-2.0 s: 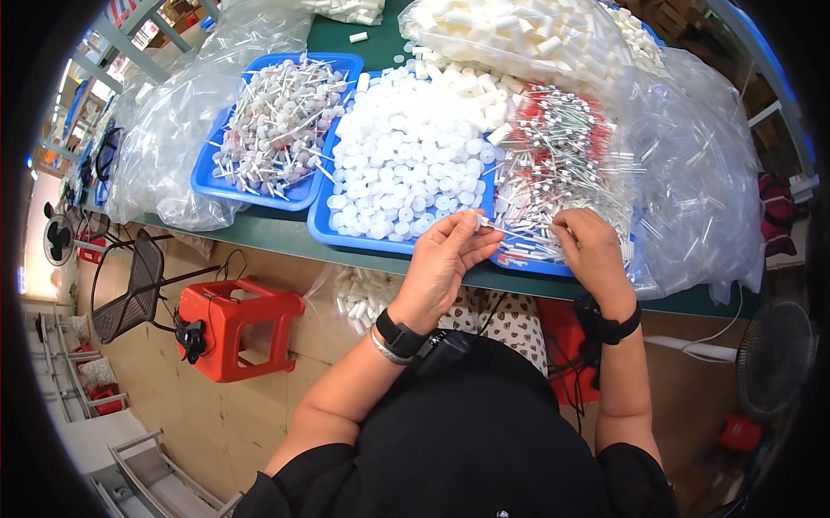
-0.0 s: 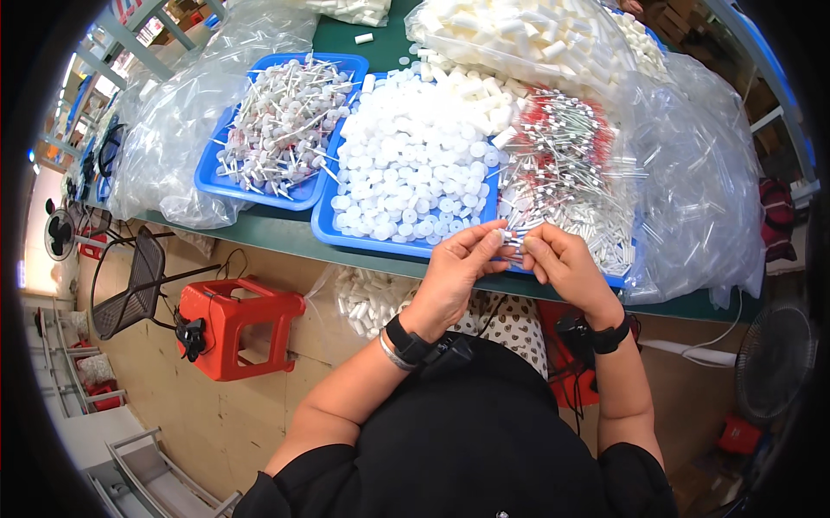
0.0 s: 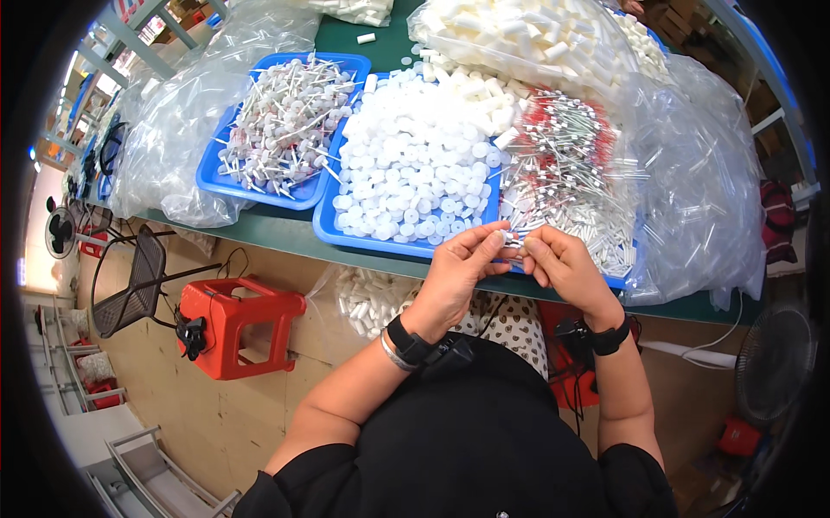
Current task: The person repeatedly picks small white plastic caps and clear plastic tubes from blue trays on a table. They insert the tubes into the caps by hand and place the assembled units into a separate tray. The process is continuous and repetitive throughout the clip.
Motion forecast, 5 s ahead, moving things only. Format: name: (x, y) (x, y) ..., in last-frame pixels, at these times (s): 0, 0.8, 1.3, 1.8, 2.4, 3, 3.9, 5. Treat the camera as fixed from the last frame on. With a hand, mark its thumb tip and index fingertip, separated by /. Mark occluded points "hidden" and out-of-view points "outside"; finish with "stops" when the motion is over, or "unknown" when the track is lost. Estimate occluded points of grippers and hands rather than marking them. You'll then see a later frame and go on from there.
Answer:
white plastic cap: hidden hidden hidden (482, 228) (492, 236) (515, 258) (493, 235) (482, 228)
red-tipped metal pin: hidden hidden hidden (532, 238) (519, 245) (519, 260) (509, 245) (500, 238)
left hand: (496, 235)/(507, 226) (448, 219)/(448, 202) (449, 232)/(455, 222) (479, 223)/(482, 222) (481, 230)/(496, 228) (503, 253)/(515, 249) (480, 230)/(494, 234) (469, 220)/(482, 233)
right hand: (527, 247)/(526, 254) (554, 239)/(553, 230) (554, 230)/(558, 222) (540, 244)/(547, 240) (535, 252)/(541, 249) (523, 258)/(525, 274) (555, 232)/(559, 227) (536, 253)/(536, 246)

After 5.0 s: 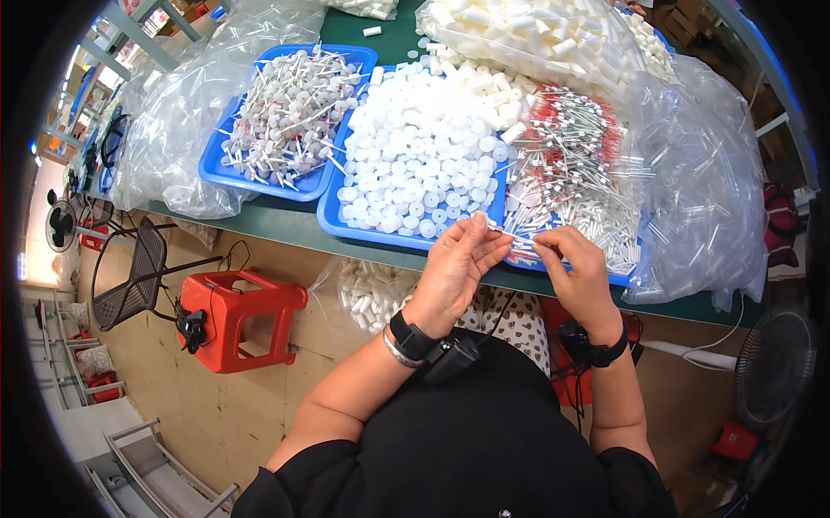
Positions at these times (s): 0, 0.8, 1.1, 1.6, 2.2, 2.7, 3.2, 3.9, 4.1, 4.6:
white plastic cap: (488, 221) (507, 244) hidden hidden hidden hidden hidden hidden hidden hidden
white plastic cap: hidden hidden hidden hidden (494, 213) (507, 229) (508, 233) (514, 238) (511, 236) (486, 212)
red-tipped metal pin: hidden hidden hidden hidden (545, 206) (519, 230) (519, 234) (518, 238) (513, 236) (504, 224)
left hand: (475, 213)/(488, 227) (502, 228)/(501, 246) (328, 136)/(345, 137) (453, 217)/(462, 196) (488, 214)/(493, 203) (494, 227)/(510, 220) (503, 232)/(511, 223) (502, 236)/(515, 235) (501, 233)/(515, 235) (476, 211)/(486, 208)
right hand: (542, 248)/(542, 241) (518, 250)/(521, 250) (567, 215)/(564, 199) (564, 217)/(557, 211) (551, 211)/(554, 202) (530, 234)/(533, 230) (526, 246)/(523, 232) (525, 248)/(518, 251) (521, 247)/(514, 248) (527, 245)/(533, 244)

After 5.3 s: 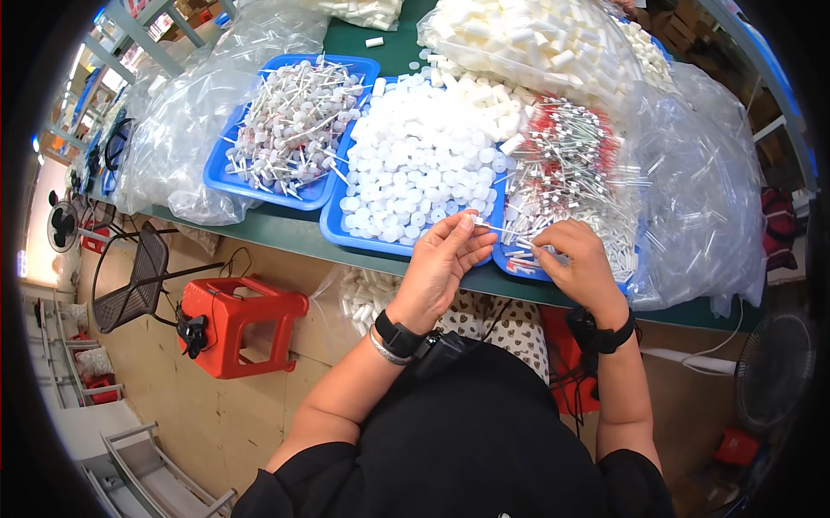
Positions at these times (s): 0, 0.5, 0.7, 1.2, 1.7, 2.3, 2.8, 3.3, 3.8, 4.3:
white plastic cap: (476, 220) (485, 226) (496, 231) (497, 236) hidden hidden hidden hidden hidden hidden
white plastic cap: hidden hidden hidden hidden hidden hidden hidden (491, 224) (499, 233) (502, 237)
red-tipped metal pin: hidden hidden hidden hidden hidden hidden (547, 235) (531, 246) (525, 248) (519, 248)
small white plastic tube: (533, 246) (524, 243) (517, 243) (507, 241) hidden hidden hidden hidden hidden hidden
left hand: (466, 218)/(477, 215) (478, 226)/(485, 220) (489, 232)/(497, 224) (492, 238)/(501, 226) (372, 146)/(380, 136) (462, 230)/(465, 212) (465, 223)/(466, 213) (480, 219)/(493, 216) (487, 228)/(501, 228) (491, 232)/(503, 235)
right hand: (540, 250)/(542, 246) (537, 249)/(540, 245) (523, 250)/(531, 248) (520, 242)/(513, 247) (576, 227)/(577, 220) (552, 227)/(546, 225) (557, 238)/(562, 234) (541, 251)/(548, 248) (534, 251)/(542, 252) (529, 258)/(536, 254)

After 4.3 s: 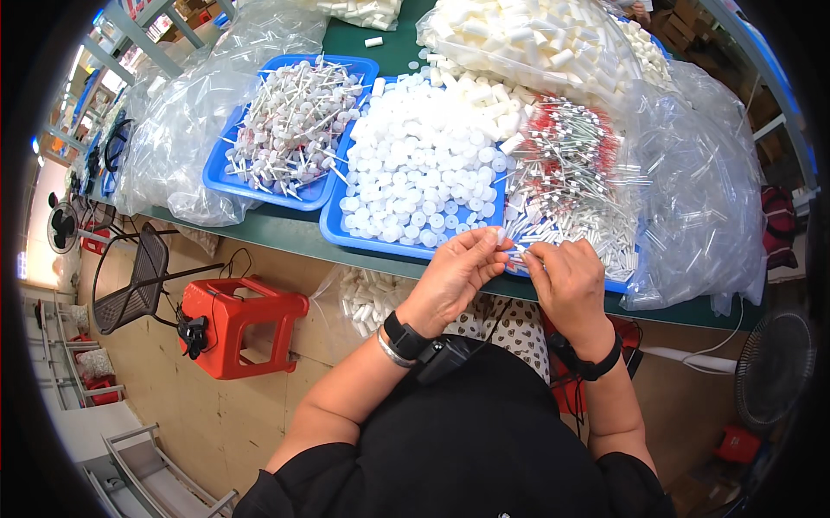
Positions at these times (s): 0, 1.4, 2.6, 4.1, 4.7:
white plastic cap: (502, 237) (487, 227) (504, 234) hidden hidden
left hand: (491, 231)/(502, 235) (474, 226)/(487, 225) (494, 233)/(504, 222) (433, 315)/(440, 317) (333, 331)/(338, 329)
right hand: (529, 257)/(536, 254) (526, 249)/(523, 248) (524, 242)/(522, 251) (489, 355)/(482, 349) (489, 371)/(487, 371)

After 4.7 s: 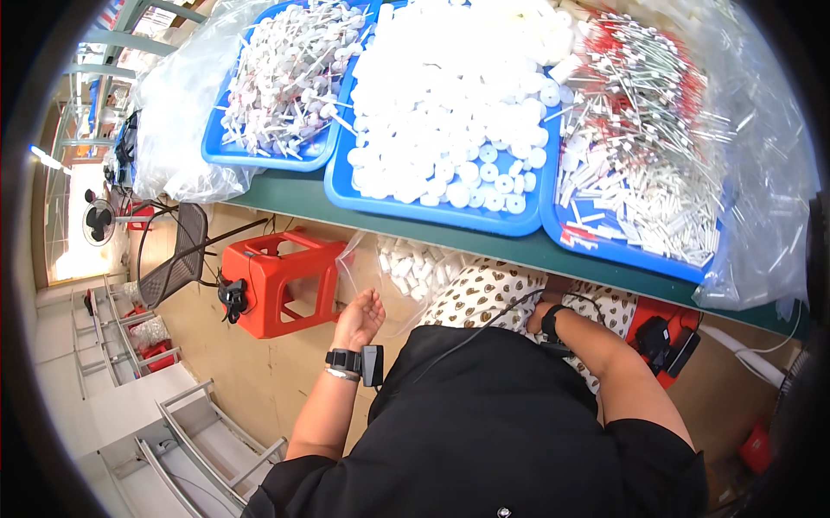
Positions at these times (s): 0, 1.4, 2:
left hand: (368, 291)/(374, 289) (517, 197)/(527, 192) (460, 155)/(461, 141)
right hand: (538, 333)/(537, 332) (553, 352)/(565, 346) (675, 207)/(675, 201)

